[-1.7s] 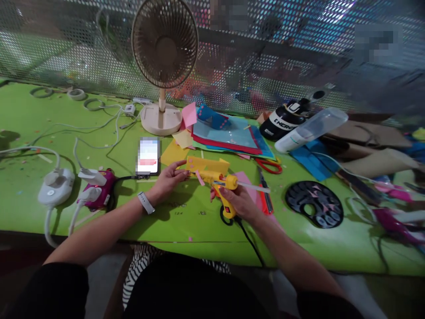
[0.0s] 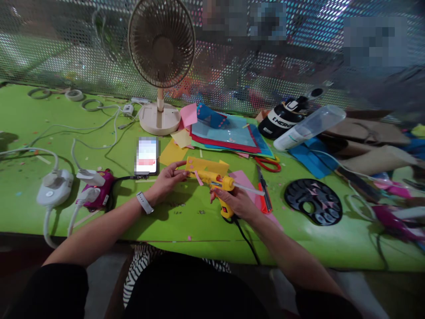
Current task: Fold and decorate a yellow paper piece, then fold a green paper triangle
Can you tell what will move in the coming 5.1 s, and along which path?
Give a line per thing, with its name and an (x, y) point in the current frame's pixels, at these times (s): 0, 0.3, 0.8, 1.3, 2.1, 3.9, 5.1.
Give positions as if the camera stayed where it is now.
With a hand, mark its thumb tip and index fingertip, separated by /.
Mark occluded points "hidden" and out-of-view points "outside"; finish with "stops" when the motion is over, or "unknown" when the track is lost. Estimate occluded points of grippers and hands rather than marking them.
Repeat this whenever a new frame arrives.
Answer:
yellow hot glue gun: (220, 185) (221, 185) (220, 186) (220, 187) (220, 188) (309, 194) (309, 194)
folded yellow paper piece with pink dots: (207, 167) (207, 166) (206, 166) (206, 168) (206, 168) (205, 156) (204, 157)
left hand: (188, 173)/(188, 163) (188, 173)/(188, 163) (189, 172)/(186, 171) (190, 172)/(188, 174) (190, 172)/(187, 174) (188, 166)/(183, 165) (188, 167)/(184, 166)
right hand: (213, 190)/(210, 196) (213, 191)/(212, 199) (212, 191)/(212, 199) (210, 192)/(211, 198) (210, 194)/(212, 200) (394, 186)/(337, 172) (265, 155)/(259, 157)

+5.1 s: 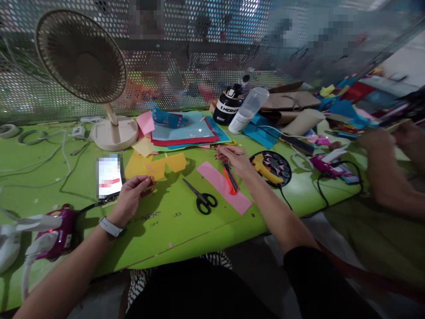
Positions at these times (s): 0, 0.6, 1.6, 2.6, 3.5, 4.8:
metal tweezers: (224, 150) (222, 154) (209, 164) (211, 165) (183, 181) (182, 182)
right hand: (219, 147)/(216, 150) (215, 154)/(214, 150) (206, 163)/(207, 162) (210, 164)/(209, 158) (180, 185)/(177, 179) (181, 188)/(177, 179)

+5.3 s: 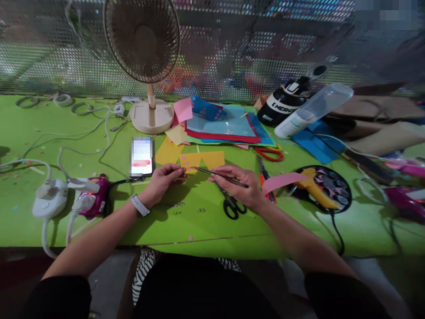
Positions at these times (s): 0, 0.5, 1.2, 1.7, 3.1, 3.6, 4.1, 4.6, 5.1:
folded yellow paper piece with pink dots: (201, 160) (202, 160) (204, 154) (207, 157) (200, 160) (201, 162) (200, 160) (185, 148) (189, 152)
metal tweezers: (223, 176) (232, 174) (212, 189) stops
left hand: (185, 171)/(183, 171) (185, 170)/(182, 170) (185, 172)/(184, 171) (189, 175)/(187, 174) (183, 166)/(181, 170) (183, 167)/(179, 175) (189, 176)/(189, 167) (172, 159)/(165, 154) (172, 160)/(169, 155)
right hand: (214, 181)/(211, 172) (247, 166)/(231, 170) (190, 172)/(193, 169) (190, 169)/(200, 174) (189, 178)/(197, 182) (188, 180)/(197, 184) (189, 177)/(197, 180) (190, 177)/(190, 168) (205, 157)/(206, 156)

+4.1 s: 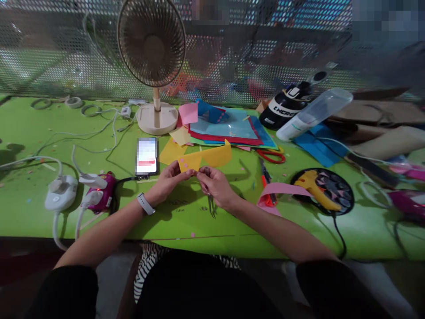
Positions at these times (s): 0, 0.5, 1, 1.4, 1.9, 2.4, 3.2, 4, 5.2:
yellow hot glue gun: (314, 188) (314, 188) (314, 188) (314, 188) (314, 188) (313, 185) (311, 181) (331, 165) (217, 173)
folded yellow paper piece with pink dots: (203, 159) (189, 147) (193, 151) (181, 161) (173, 157) (178, 157) (178, 158) (177, 162) (178, 163)
left hand: (193, 173)/(192, 166) (176, 157)/(170, 153) (177, 158)/(173, 153) (190, 169)/(190, 161) (184, 161)/(178, 162) (189, 164)/(183, 163) (190, 165)/(182, 166) (188, 168)/(181, 169) (192, 173)/(191, 173)
right hand: (193, 174)/(200, 178) (193, 176)/(193, 167) (208, 156)/(209, 155) (194, 169)/(194, 165) (227, 165)/(224, 163) (294, 175)/(289, 176) (304, 188)/(314, 180) (308, 167)/(312, 163) (204, 179)/(209, 181)

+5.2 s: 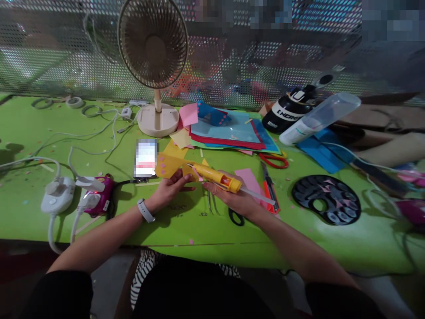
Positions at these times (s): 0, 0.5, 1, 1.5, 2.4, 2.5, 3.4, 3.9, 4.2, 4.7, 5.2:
yellow hot glue gun: (218, 179) (218, 179) (217, 178) (217, 178) (276, 173) (296, 178) (314, 189) (322, 195) stops
metal tweezers: (211, 200) (211, 200) (211, 200) (211, 200) (211, 200) (211, 200) (211, 200) (222, 188) (230, 187) (262, 210) (263, 246)
left hand: (191, 177)/(191, 177) (192, 178)/(194, 176) (193, 179)/(195, 174) (192, 179)/(196, 174) (191, 175)/(191, 169) (191, 175)/(191, 169) (190, 172)/(190, 167) (187, 169)/(186, 165) (189, 169)/(188, 163) (193, 173)/(191, 166) (193, 174)/(192, 167)
right hand: (204, 185)/(209, 187) (204, 185)/(209, 186) (204, 185)/(209, 186) (204, 185)/(210, 187) (263, 177)/(278, 178) (281, 182)/(297, 185) (285, 180)/(285, 181) (212, 186)/(214, 185) (223, 187)/(219, 180) (236, 183)/(237, 190) (232, 221)/(229, 219)

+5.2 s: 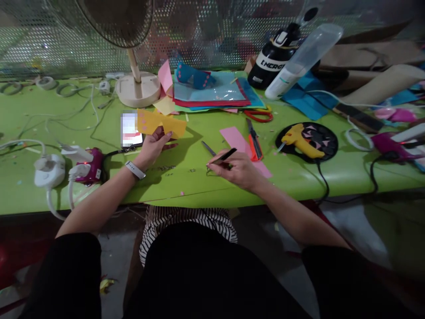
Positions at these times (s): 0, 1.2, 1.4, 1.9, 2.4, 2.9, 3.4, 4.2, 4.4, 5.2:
folded yellow paper piece with pink dots: (161, 124) (165, 126) (166, 126) (168, 128) (168, 129) (166, 128) (168, 128) stops
metal tweezers: (222, 159) (205, 184) (206, 185) (208, 136) (203, 118) (208, 106) (206, 108) (209, 109) (209, 109) (202, 88)
tiny pink paper dot: (182, 192) (182, 192) (184, 193) (185, 143) (183, 138) (184, 137) (183, 139) hidden hidden hidden
left hand: (173, 133)/(173, 128) (177, 138)/(178, 130) (177, 138)/(178, 130) (178, 139)/(178, 136) (181, 143)/(181, 136) (180, 139)/(174, 130) (182, 142)/(176, 134) (183, 144)/(178, 133) (182, 142)/(178, 133) (181, 143)/(181, 135)
right hand: (211, 166)/(210, 168) (194, 192)/(191, 188) (193, 192)/(191, 191) (196, 144)/(193, 142) (193, 139)/(189, 134) (198, 132)/(197, 129) (198, 133)/(196, 132) (197, 134)/(196, 133) (198, 134)/(197, 133) (192, 109)/(191, 115)

